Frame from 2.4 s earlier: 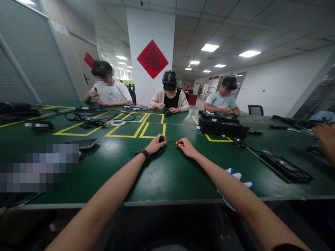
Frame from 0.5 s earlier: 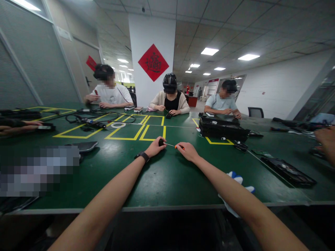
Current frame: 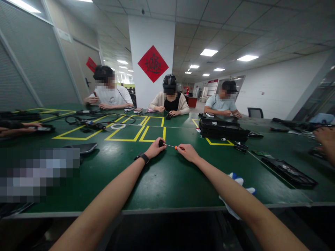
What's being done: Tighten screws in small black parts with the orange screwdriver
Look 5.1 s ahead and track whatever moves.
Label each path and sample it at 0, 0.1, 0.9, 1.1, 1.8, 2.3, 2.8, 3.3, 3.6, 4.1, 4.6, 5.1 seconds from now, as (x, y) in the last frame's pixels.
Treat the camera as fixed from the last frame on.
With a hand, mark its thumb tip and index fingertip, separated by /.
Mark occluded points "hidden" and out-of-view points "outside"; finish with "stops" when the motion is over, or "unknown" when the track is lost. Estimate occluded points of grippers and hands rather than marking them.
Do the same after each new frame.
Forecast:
small black part with white label: (161, 143) (161, 143) (161, 142) (159, 142) (160, 143) (165, 144) (173, 145) (174, 144) (176, 141) (179, 142) (179, 140) (225, 146)
left hand: (166, 146)/(165, 143) (166, 146)/(165, 143) (166, 146)/(164, 142) (165, 146)/(163, 141) (165, 146)/(164, 142) (165, 147)/(166, 145) (173, 150)/(176, 139) (174, 149)/(174, 144) (171, 148)/(170, 143) (167, 148)/(165, 148) (174, 149)/(174, 150) (175, 148)/(174, 149)

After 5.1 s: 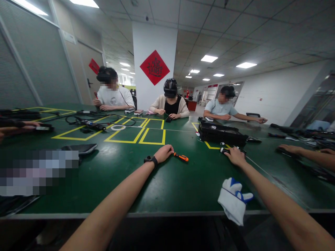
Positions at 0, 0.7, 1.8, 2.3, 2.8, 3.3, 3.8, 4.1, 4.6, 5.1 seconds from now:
small black part with white label: (224, 151) (224, 145) stops
left hand: (174, 152)/(173, 153) (173, 151)/(174, 150) (179, 162)/(179, 157) (177, 159)/(178, 156) stops
right hand: (225, 152)/(228, 150) (223, 147)/(225, 143) (232, 148)/(231, 147) (242, 154)/(242, 154) (243, 153)/(243, 153) (241, 153)/(241, 153) (236, 153)/(237, 152) (232, 155)/(235, 151) (236, 157)/(238, 151) (229, 148)/(236, 144)

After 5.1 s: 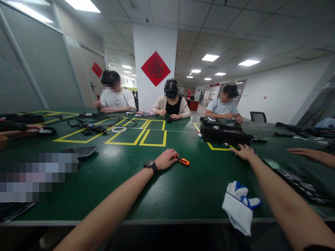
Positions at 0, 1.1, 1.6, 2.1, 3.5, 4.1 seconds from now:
orange and black screwdriver: (181, 160) hidden hidden hidden (186, 143) (178, 151)
bunch of small black parts: (240, 149) (166, 143) (141, 142) (144, 145) stops
left hand: (177, 159)/(179, 158) (183, 168)/(188, 164) unknown
right hand: (232, 149)/(240, 145) (159, 146)/(164, 137) (131, 148)/(139, 137) unknown

